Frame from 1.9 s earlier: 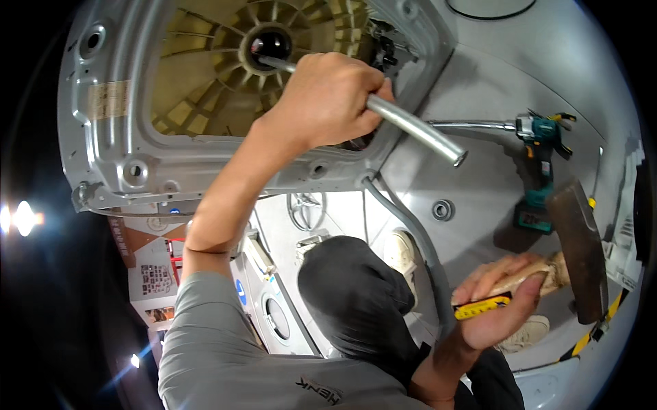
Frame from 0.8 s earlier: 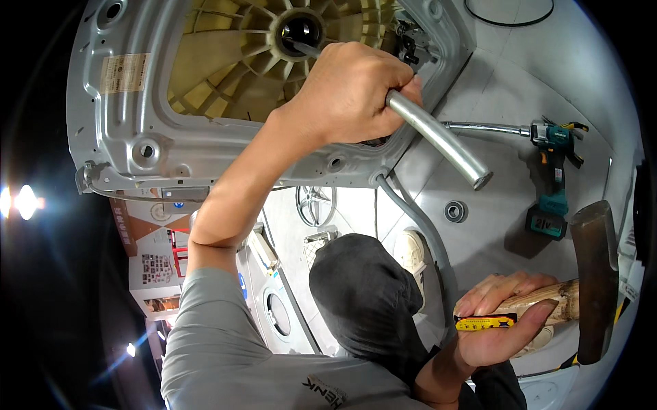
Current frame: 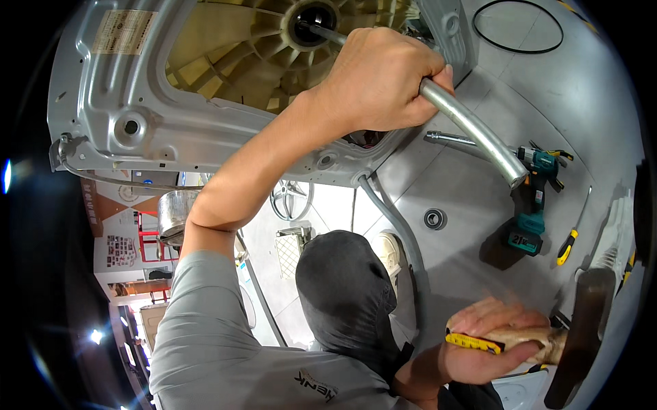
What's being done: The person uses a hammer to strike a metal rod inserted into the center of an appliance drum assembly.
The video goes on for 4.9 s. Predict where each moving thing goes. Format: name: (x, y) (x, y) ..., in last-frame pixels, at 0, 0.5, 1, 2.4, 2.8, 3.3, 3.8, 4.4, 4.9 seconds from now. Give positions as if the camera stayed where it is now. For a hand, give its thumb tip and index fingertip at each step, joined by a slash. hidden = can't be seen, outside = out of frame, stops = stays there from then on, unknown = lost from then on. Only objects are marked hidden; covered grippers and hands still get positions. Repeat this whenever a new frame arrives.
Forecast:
long steel rod: (430, 90) (430, 102) (421, 99) (415, 100) (433, 101) (438, 121) (413, 122) (427, 93) (375, 83)
hammer with wooden handle: (549, 344) (552, 333) (533, 332) (528, 316) (552, 342) (557, 310) (547, 278) (541, 285) (545, 302)
left hand: (444, 75)/(416, 83) (442, 84)/(412, 91) (436, 82)/(409, 89) (434, 85)/(406, 90) (446, 85)/(420, 92) (455, 102)/(426, 108) (434, 101)/(406, 102) (439, 83)/(415, 80) (380, 75)/(370, 73)
right hand: (538, 348)/(520, 311) (541, 335)/(525, 306) (512, 326)/(499, 301) (495, 310)/(495, 287) (510, 331)/(494, 318) (555, 309)/(528, 288) (542, 278)/(517, 265) (536, 294)/(511, 274) (529, 297)/(510, 281)

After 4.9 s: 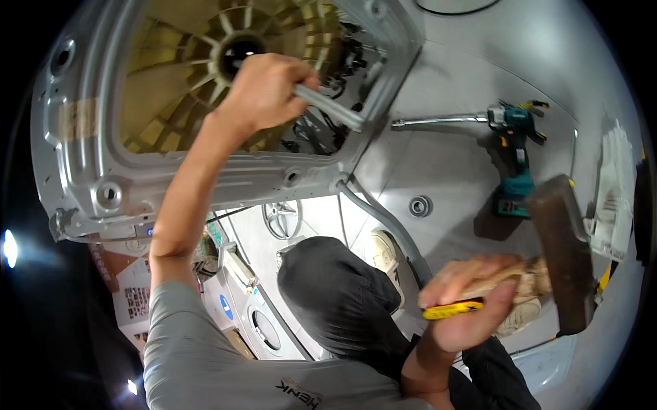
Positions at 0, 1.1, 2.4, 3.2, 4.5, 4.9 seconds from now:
long steel rod: (304, 93) (380, 102) (352, 102) (348, 99) (346, 103) (357, 137)
hammer with wooden handle: (531, 279) (536, 256) (466, 265) (508, 276) (514, 259) (516, 262)
left hand: (306, 85)/(296, 85) (376, 91)/(351, 95) (352, 91)/(332, 93) (355, 92)/(330, 94) (336, 104)/(329, 102) (361, 117)/(333, 126)
right hand: (510, 277)/(484, 262) (532, 260)/(499, 247) (468, 283)/(437, 277) (499, 282)/(474, 264) (501, 261)/(476, 257) (507, 266)/(477, 255)

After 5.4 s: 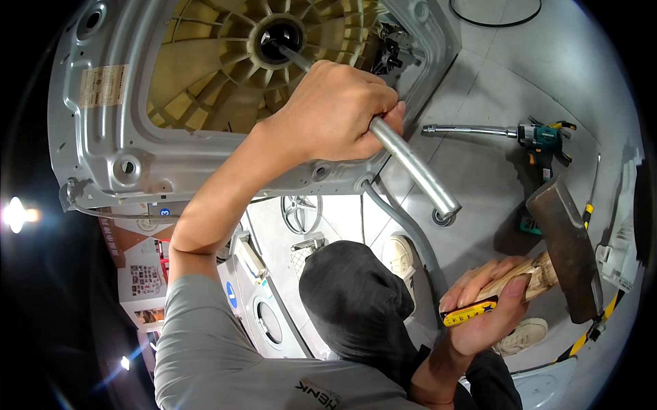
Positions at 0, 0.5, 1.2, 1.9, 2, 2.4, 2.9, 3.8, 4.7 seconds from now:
long steel rod: (380, 128) (392, 99) (393, 89) (407, 123) (402, 114) (395, 99) (404, 82) (383, 93) (395, 85)
hammer with wooden handle: (537, 275) (561, 323) (569, 363) (567, 321) (562, 318) (549, 331) (535, 321) (496, 298) (481, 273)
left hand: (391, 109)/(363, 114) (407, 88)/(379, 93) (404, 81)/(377, 86) (407, 108)/(383, 107) (405, 104)/(380, 103) (401, 92)/(371, 89) (406, 82)/(378, 79) (396, 80)/(369, 79) (396, 80)/(378, 77)
right hand: (526, 281)/(499, 264) (554, 329)/(526, 300) (566, 362)/(553, 327) (560, 320)/(536, 290) (554, 317)/(527, 289) (540, 336)/(519, 299) (517, 319)/(498, 287) (483, 297)/(465, 280) (464, 273)/(448, 263)

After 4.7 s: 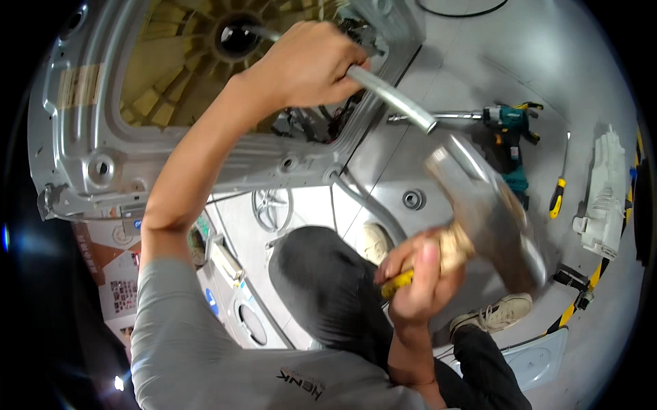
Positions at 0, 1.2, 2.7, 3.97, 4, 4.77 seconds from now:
long steel rod: (356, 74) (363, 96) (365, 88) (350, 85) (353, 87) (329, 62)
hammer with wooden handle: (454, 246) (526, 271) (541, 252) (542, 243) (559, 254) (476, 208)
left hand: (357, 69)/(339, 67) (362, 88)/(345, 90) (352, 87)/(347, 85) (339, 88)/(337, 79) (342, 88)/(341, 81) (323, 67)/(321, 63)
right hand: (437, 247)/(420, 240) (521, 277)/(481, 257) (530, 260)/(505, 243) (526, 242)/(503, 242) (540, 251)/(517, 246) (451, 213)/(439, 225)

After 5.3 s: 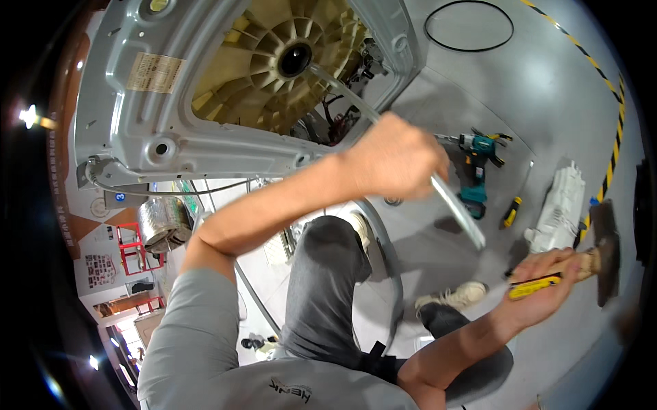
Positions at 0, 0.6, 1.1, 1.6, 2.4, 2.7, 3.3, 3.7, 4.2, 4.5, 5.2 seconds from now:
long steel rod: (376, 119) (168, 376) outside (197, 372) (130, 220) (134, 187) (139, 152) (143, 154) (143, 152) (140, 149) (160, 113)
hammer with wooden handle: (581, 265) hidden hidden (228, 342) (147, 194) (141, 196) (135, 217) (133, 237) (135, 229) (137, 224) (141, 212)
left hand: (422, 177)/(430, 175) (204, 398)/(201, 396) outside (198, 372)/(202, 379) (133, 220)/(130, 224) (135, 190)/(132, 192) (141, 155)/(136, 155) (146, 155)/(142, 156) (145, 155)/(142, 155) (143, 153)/(140, 154) (159, 118)/(154, 122)

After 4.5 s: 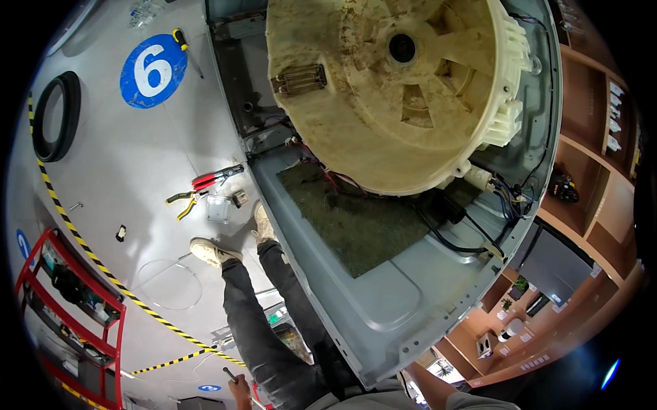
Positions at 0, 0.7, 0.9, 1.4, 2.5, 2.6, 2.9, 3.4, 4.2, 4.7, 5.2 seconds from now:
long steel rod: (234, 380) (186, 343) (177, 349) (215, 330) (381, 259) (402, 243) (494, 187) (534, 142) (467, 77) (449, 79) (455, 76)
hammer with wooden handle: (367, 348) (359, 342) (353, 351) (344, 343) (454, 300) (471, 281) (526, 221) (539, 139) (493, 88) (459, 77) (454, 70)
left hand: (240, 374)/(242, 379) (193, 345)/(197, 354) (186, 353)/(189, 362) (222, 338)/(209, 336) (387, 268)/(371, 272) (410, 247)/(393, 244) (498, 189)/(490, 197) (538, 140)/(535, 146) (478, 82)/(480, 86) (452, 80)/(458, 84) (451, 66)/(455, 74)
right hand: (380, 351)/(381, 353) (359, 343)/(351, 355) (352, 352)/(341, 360) (343, 345)/(330, 348) (453, 302)/(449, 308) (470, 282)/(466, 288) (526, 225)/(521, 231) (540, 146)/(538, 149) (493, 98)/(492, 95) (459, 84)/(458, 83) (454, 78)/(451, 75)

